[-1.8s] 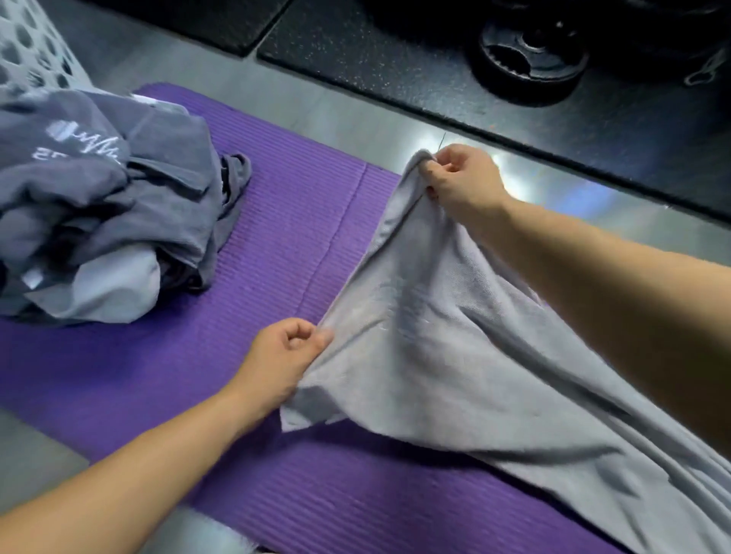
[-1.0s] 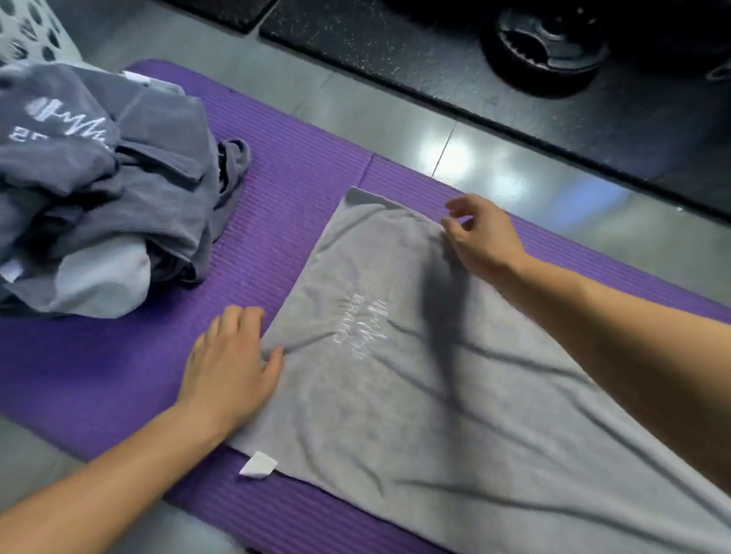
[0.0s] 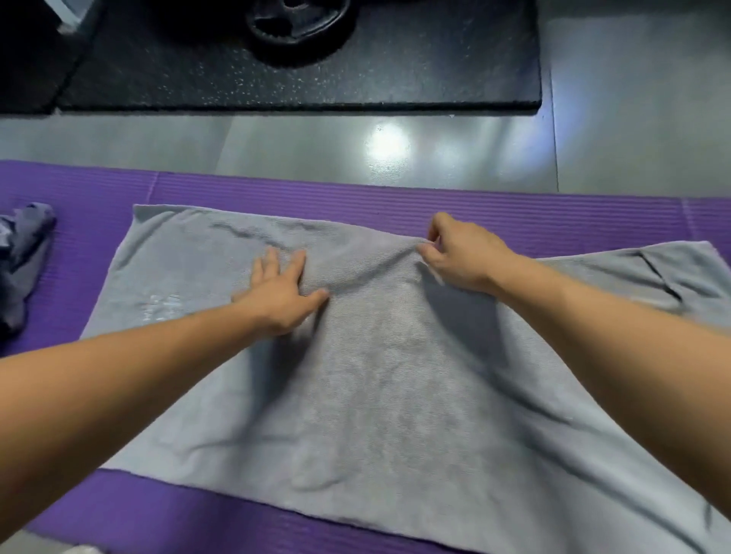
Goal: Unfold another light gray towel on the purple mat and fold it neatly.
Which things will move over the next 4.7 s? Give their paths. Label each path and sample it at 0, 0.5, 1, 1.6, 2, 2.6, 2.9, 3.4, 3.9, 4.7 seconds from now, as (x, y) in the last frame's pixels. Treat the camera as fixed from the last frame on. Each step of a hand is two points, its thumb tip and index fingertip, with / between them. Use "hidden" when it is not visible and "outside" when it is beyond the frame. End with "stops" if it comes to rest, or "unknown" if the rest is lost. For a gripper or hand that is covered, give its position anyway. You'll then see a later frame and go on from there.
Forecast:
light gray towel: (405, 377) (420, 378) (415, 373) (445, 385) (454, 378) (427, 366) (423, 367) (406, 362) (326, 372) (232, 351)
left hand: (328, 288)/(300, 247) (335, 287)/(298, 242) (334, 287)/(294, 228) (514, 314)/(459, 243) (513, 321)/(457, 242) (563, 393)/(528, 328) (577, 473)/(523, 383) (468, 394)/(434, 329) (119, 309)/(118, 302) (55, 415)/(43, 420)
right hand: (419, 247)/(435, 244) (475, 249)/(494, 248) (523, 254)/(531, 247) (682, 252)/(699, 258) (721, 235)/outside outside outside (582, 485)/(573, 446) (244, 301)/(244, 277) (135, 213)/(147, 214)

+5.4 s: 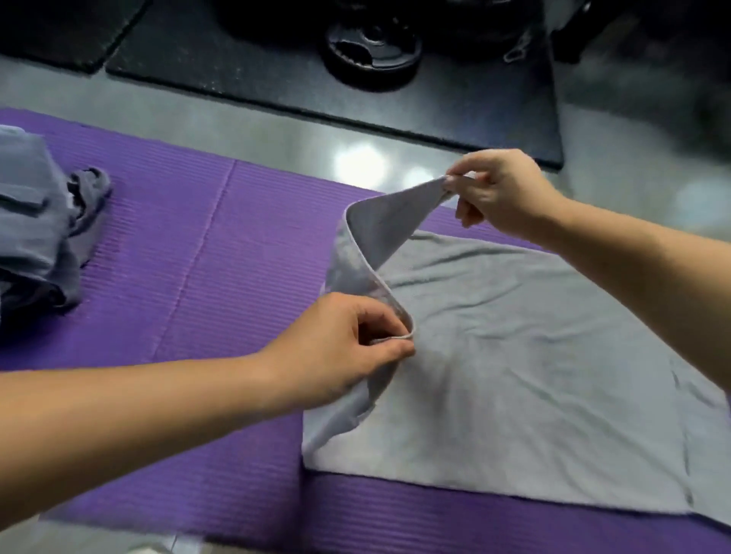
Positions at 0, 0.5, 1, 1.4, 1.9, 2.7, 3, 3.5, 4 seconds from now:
light gray towel: (480, 366) (584, 369) (560, 369) (542, 366) (562, 379) (556, 371) (562, 372) stops
left hand: (412, 348)/(409, 351) outside outside outside (569, 293)/(562, 279) (485, 232)/(479, 232) (489, 263)/(475, 227) (485, 369)/(460, 373) (482, 392)/(460, 417)
right hand: (447, 184)/(448, 195) (729, 265)/(719, 271) (730, 298)/(721, 286) (705, 304)/(691, 297) (693, 300)/(688, 289) (689, 282)/(673, 274) (676, 284)/(684, 265) (721, 432)/(730, 441) outside

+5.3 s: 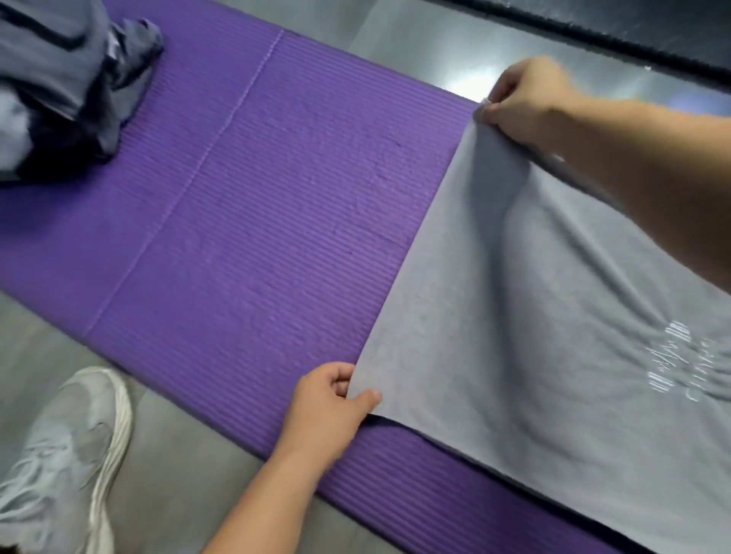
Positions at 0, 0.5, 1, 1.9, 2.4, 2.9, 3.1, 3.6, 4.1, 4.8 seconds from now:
light gray towel: (565, 337) (548, 293) (613, 313) (634, 331) (632, 335) (645, 389) (673, 407) (651, 396) (647, 389) (640, 388)
left hand: (374, 392)/(371, 382) (397, 350)/(396, 350) (640, 466)/(633, 461) (610, 382)/(576, 354) (540, 331)/(510, 332) (572, 455)/(556, 472) (554, 388)/(497, 346) (484, 289)/(466, 285) (477, 348)/(459, 346) (461, 345)/(448, 356)
right hand: (478, 114)/(486, 110) (517, 90)/(506, 93) outside outside (677, 430)/(697, 426) outside outside outside outside outside

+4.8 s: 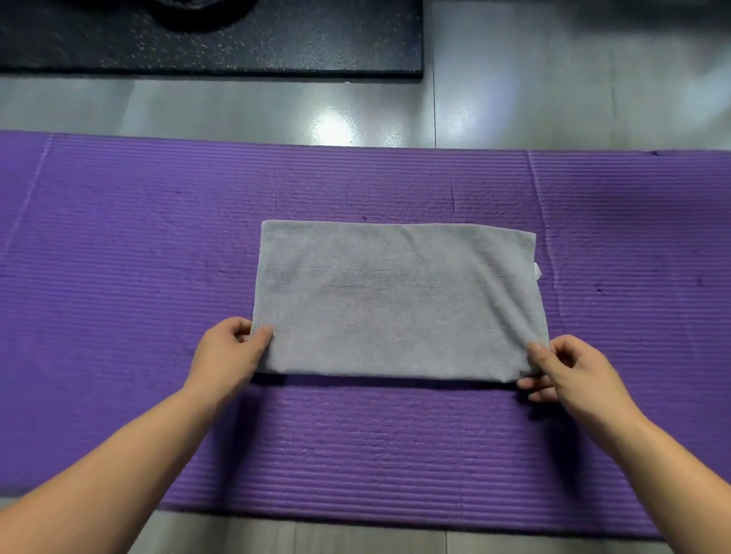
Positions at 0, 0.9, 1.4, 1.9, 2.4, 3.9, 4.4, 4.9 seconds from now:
light gray towel: (397, 300) (404, 304) (399, 298) (397, 297) (390, 299) (394, 285) (394, 256) (399, 254)
left hand: (269, 326)/(262, 339) (269, 313)/(256, 322) (262, 294)/(238, 286) (330, 292)/(320, 253) (356, 325)/(348, 288) (329, 333)/(322, 330) (332, 223)/(318, 225) (332, 222)/(323, 219)
right hand: (532, 345)/(540, 362) (513, 265)/(531, 263) (497, 241)/(514, 219) (391, 299)/(397, 261) (421, 330)/(427, 288) (436, 321)/(442, 323) (430, 222)/(432, 223) (424, 224)/(425, 216)

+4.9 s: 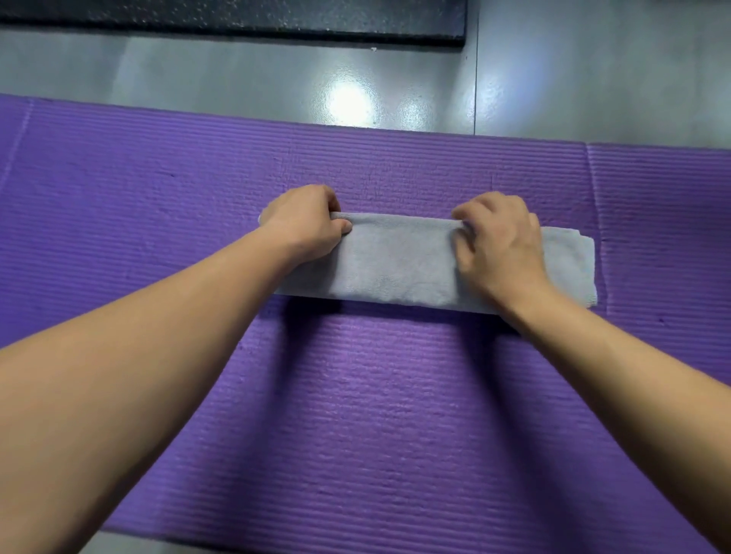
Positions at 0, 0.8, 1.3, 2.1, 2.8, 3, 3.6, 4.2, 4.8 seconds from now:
light gray towel: (425, 263) (418, 263) (416, 263) (429, 264) (474, 270) (476, 267) (468, 269) (453, 306) (476, 290)
left hand: (348, 220)/(337, 215) (302, 258)/(283, 219) (392, 295)/(389, 249) (296, 252)/(264, 249) (464, 332)/(440, 239) (433, 293)/(442, 236) (432, 237)/(403, 232) (423, 319)/(408, 360) (476, 274)/(443, 250)
right hand: (457, 231)/(458, 220) (425, 282)/(429, 241) (504, 272)/(522, 232) (356, 293)/(364, 265) (457, 249)/(463, 216) (448, 254)/(465, 218) (455, 249)/(465, 220) (443, 405)/(433, 331) (482, 320)/(476, 310)

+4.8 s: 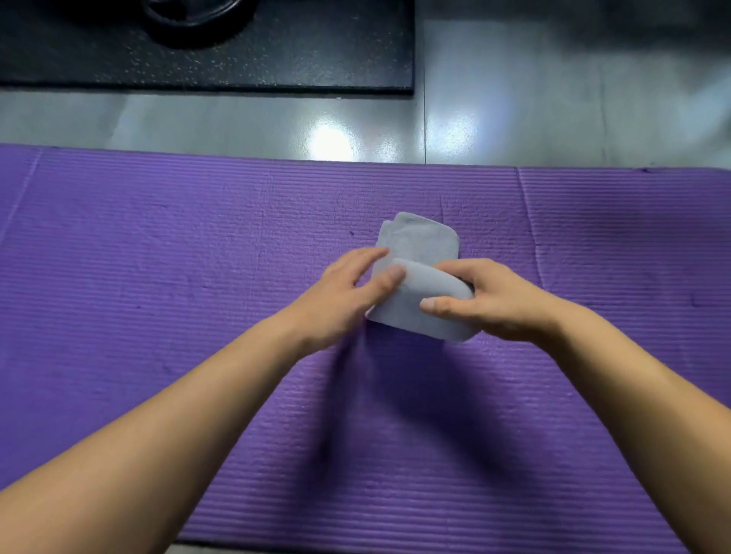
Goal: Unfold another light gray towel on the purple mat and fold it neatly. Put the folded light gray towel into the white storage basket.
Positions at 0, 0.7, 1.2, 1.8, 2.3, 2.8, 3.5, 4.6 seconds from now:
light gray towel: (418, 282) (415, 281) (411, 286) (402, 291) (256, 312) hidden hidden outside
left hand: (408, 263)/(394, 254) (401, 255)/(382, 270) (404, 255)/(364, 272) (400, 268)/(372, 279) (218, 279)/(214, 289) unknown
right hand: (422, 305)/(422, 300) (426, 277)/(435, 259) (422, 269)/(447, 273) (417, 279)/(430, 276) (295, 311)/(341, 189) unknown

